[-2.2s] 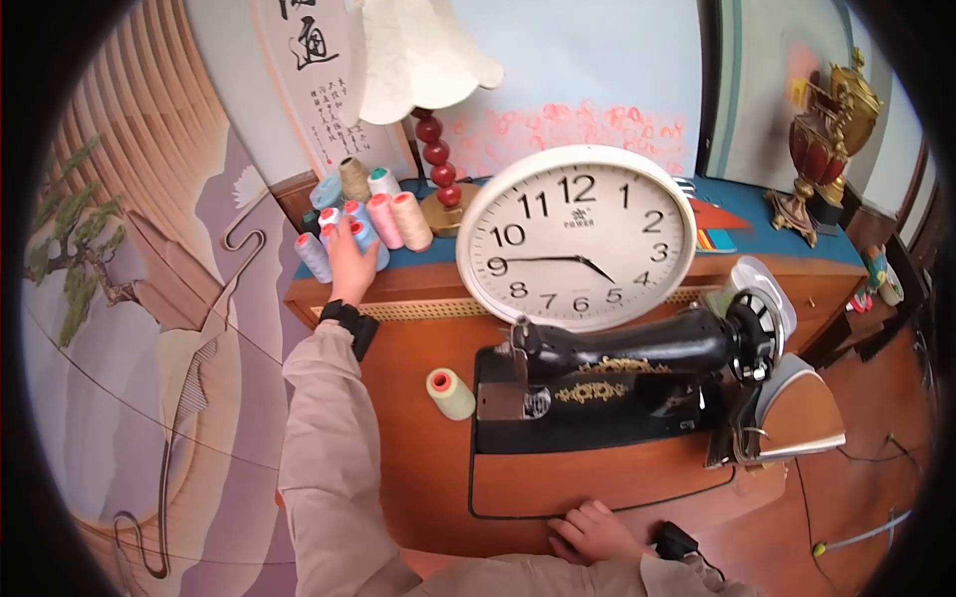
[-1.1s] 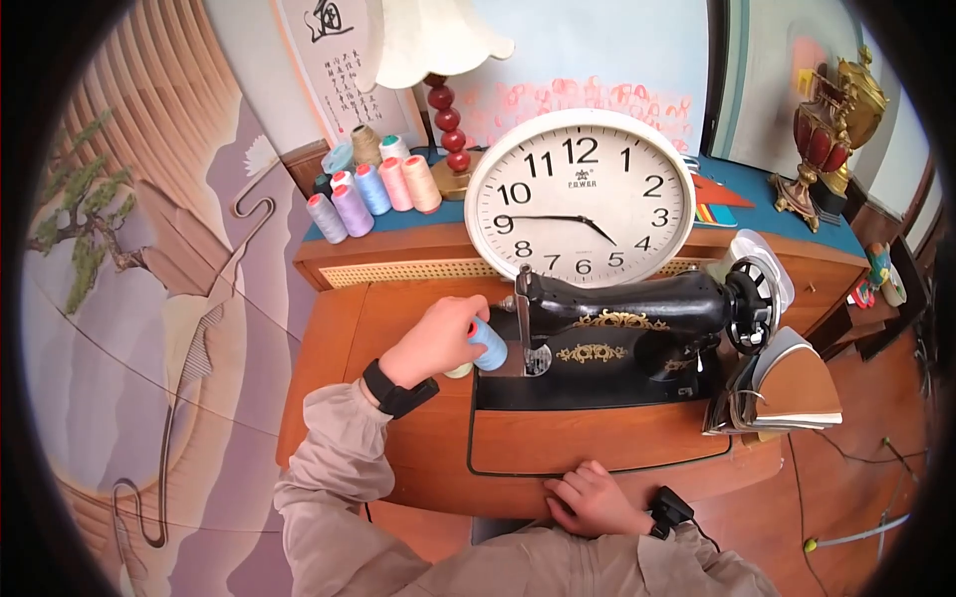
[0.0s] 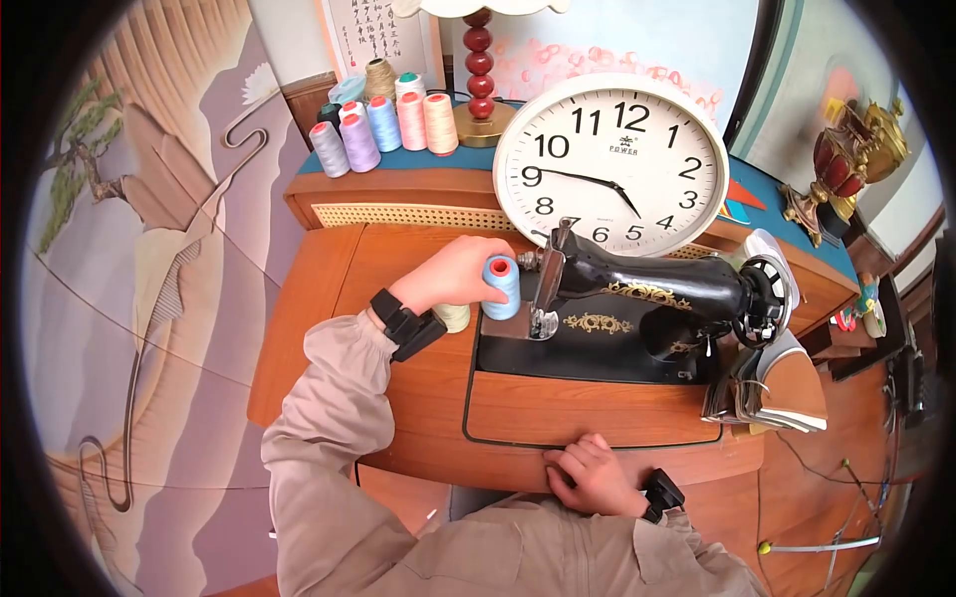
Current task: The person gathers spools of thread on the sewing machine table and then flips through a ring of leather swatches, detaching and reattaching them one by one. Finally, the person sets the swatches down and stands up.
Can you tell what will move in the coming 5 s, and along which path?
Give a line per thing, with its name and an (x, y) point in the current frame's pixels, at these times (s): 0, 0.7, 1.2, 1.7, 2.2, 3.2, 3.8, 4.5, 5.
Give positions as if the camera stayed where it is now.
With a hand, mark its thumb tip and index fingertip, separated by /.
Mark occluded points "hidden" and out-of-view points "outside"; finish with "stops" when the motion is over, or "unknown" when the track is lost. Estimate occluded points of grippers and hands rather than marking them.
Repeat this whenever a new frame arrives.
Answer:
gray thread spool: (329, 149) (329, 149) (329, 149) (322, 155) (507, 339) (516, 328) stops
purple thread spool: (358, 142) (358, 142) (358, 142) (358, 142) (358, 142) (363, 144) (437, 347) (498, 369) (498, 369)
left hand: (502, 300)/(508, 262) (508, 281)/(514, 236) (342, 140)/(316, 113) (327, 150)/(303, 132) (503, 356)/(515, 319) (374, 139)/(358, 113) (443, 367)/(446, 316) (427, 268)/(411, 266) (455, 128)/(449, 90)

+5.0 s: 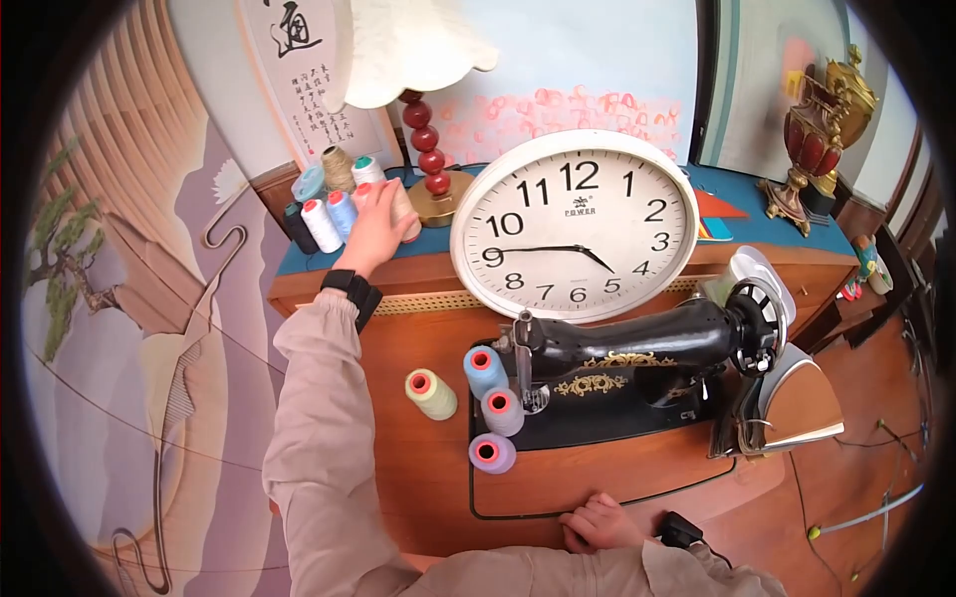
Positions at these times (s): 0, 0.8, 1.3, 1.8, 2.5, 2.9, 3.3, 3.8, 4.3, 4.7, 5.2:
peach thread spool: (405, 213) (441, 345) stops
pink thread spool: (364, 197) (364, 197) (383, 218) (376, 230) (397, 362) stops
periwinkle blue thread spool: (342, 213) (342, 213) (342, 213) (342, 213) (342, 213) (350, 217) (339, 248) (371, 422) stops
white thread spool with red core: (321, 225) (321, 225) (321, 225) (321, 225) (321, 225) (321, 225) (321, 225) (321, 225) (321, 225) (327, 226) (338, 334)
left hand: (411, 216)/(397, 178) (446, 353)/(442, 332) (383, 205)/(364, 179) (373, 234)/(361, 208) (379, 308)/(371, 297) (358, 213)/(333, 182) (341, 252)/(325, 234) (373, 429)/(363, 403) (320, 246)/(300, 220) (329, 234)/(322, 214) (333, 345)/(323, 325)

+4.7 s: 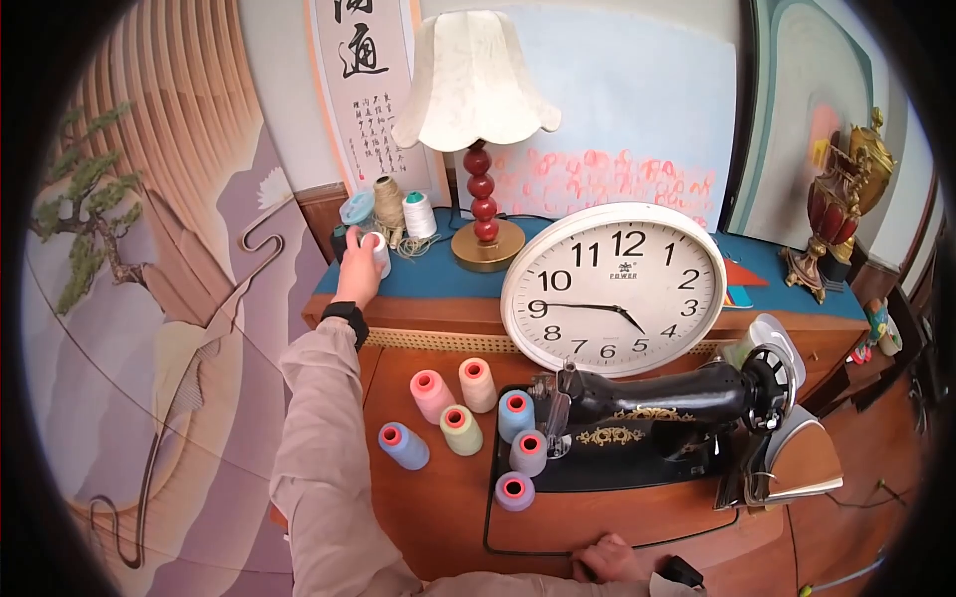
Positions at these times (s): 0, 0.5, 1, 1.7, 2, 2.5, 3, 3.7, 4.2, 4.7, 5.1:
white thread spool with red core: (376, 254) (378, 360) (396, 403) stops
black thread spool: (341, 242) (341, 242) (341, 242) (349, 252) (342, 261) (333, 417) (439, 482) (443, 461) (437, 464) (440, 468) (443, 470)
left hand: (377, 262)/(373, 241) (373, 370)/(366, 350) (357, 367)/(363, 369) (352, 253)/(334, 240) (348, 260)/(322, 250) (338, 427)/(309, 391) (447, 486)/(429, 456) (462, 467)/(437, 435) (462, 471)/(436, 438) (467, 476)/(441, 441) (468, 476)/(432, 432)
right hand: (577, 568)/(574, 559) (577, 567)/(575, 561) (575, 566)/(574, 561) (571, 559)/(571, 555) (572, 568)/(574, 557) (576, 565)/(577, 562) outside (701, 591)/(697, 589) (697, 573)/(693, 570) (692, 582)/(685, 577) (683, 594)/(674, 588)

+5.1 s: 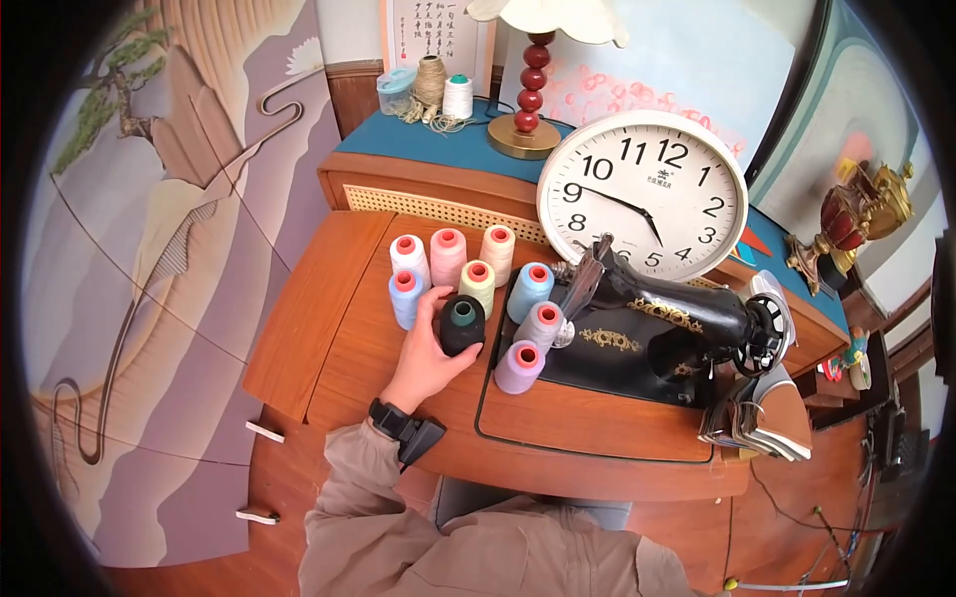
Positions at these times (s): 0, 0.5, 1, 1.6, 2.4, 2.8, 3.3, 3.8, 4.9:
white thread spool with red core: (408, 257) (408, 257) (408, 257) (408, 257) (408, 257) (408, 257) (411, 258) (395, 128) (404, 106)
black thread spool: (460, 324) (462, 326) (465, 329) (350, 187) (370, 116) (377, 109) stops
left hand: (474, 346)/(448, 290) (475, 349)/(449, 294) (479, 352)/(461, 307) (366, 202)/(346, 170) (383, 135)/(356, 118) (384, 223)/(395, 198) (404, 285)/(421, 255) (406, 132)/(394, 113) (449, 279)/(462, 247)
right hand: (654, 525)/(646, 518) (625, 550)/(617, 539) (580, 520)/(574, 497) (565, 495)/(556, 465) (605, 474)/(573, 458) (567, 495)/(563, 458) (562, 504)/(564, 458) (559, 501)/(557, 466) (551, 499)/(564, 456)

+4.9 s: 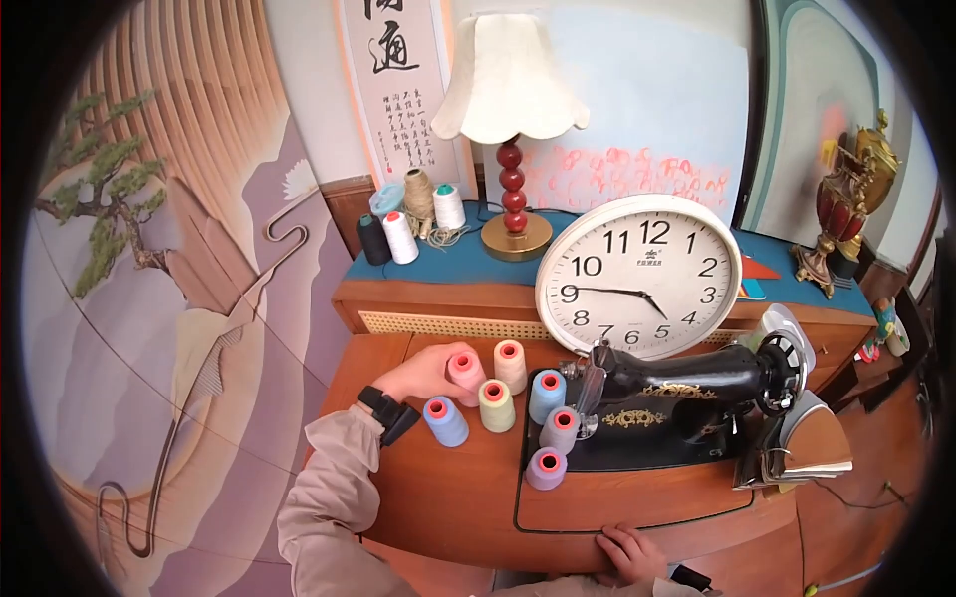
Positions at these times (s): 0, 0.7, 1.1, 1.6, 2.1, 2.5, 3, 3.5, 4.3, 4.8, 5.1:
peach thread spool: (511, 366) (511, 366) (511, 366) (509, 364) (462, 251) (450, 238) stops
pink thread spool: (468, 375) (424, 241) stops
pale green thread spool: (496, 404) (496, 404) (496, 404) (496, 404) (496, 404) (496, 404) (496, 404) (497, 400) (477, 241) stops
left hand: (468, 399)/(476, 366) (431, 240)/(415, 218) (443, 246)/(423, 217) (503, 376)/(520, 348) (461, 247)/(458, 221) (449, 231)/(445, 206) (504, 377)/(513, 345) (487, 404)/(502, 379) (473, 232)/(473, 210) (465, 251)/(457, 229) (447, 437)/(449, 381)
right hand: (596, 572)/(601, 534) (613, 567)/(603, 536) (615, 563)/(603, 538) (596, 572)/(601, 536) (602, 570)/(602, 539) (610, 568)/(601, 542) (602, 566)/(603, 537) (596, 571)/(603, 538) (609, 563)/(601, 541) (611, 563)/(602, 539) (597, 570)/(602, 537)

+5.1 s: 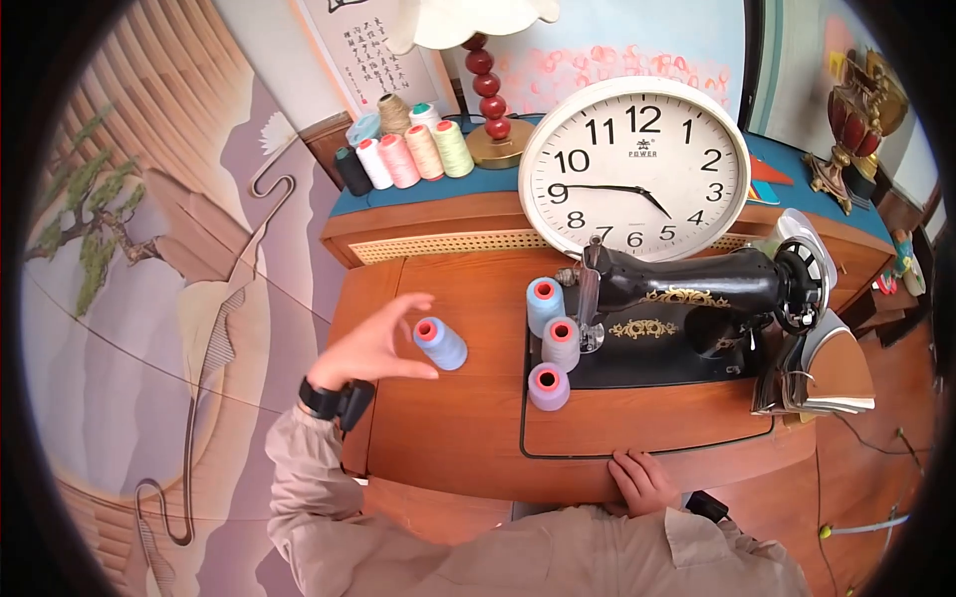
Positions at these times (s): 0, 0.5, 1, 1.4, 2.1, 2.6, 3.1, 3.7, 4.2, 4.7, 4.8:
light blue thread spool: (545, 303) (545, 303) (545, 303) (545, 303) (545, 303) (545, 303) (545, 303) (525, 291) (397, 173) stops
purple thread spool: (548, 387) (548, 387) (548, 387) (548, 387) (530, 390) (368, 181) (372, 170) stops
periwinkle blue thread spool: (439, 343) (386, 256) (347, 190) stops
left hand: (435, 362)/(433, 301) (390, 261)/(373, 240) (356, 194)/(335, 192) (383, 212)/(361, 207) (542, 404)/(532, 371) (379, 180)/(353, 177) (400, 191)/(377, 186) (527, 304)/(518, 268) (405, 173)/(371, 154) (453, 238)/(443, 214) (511, 321)/(515, 269)

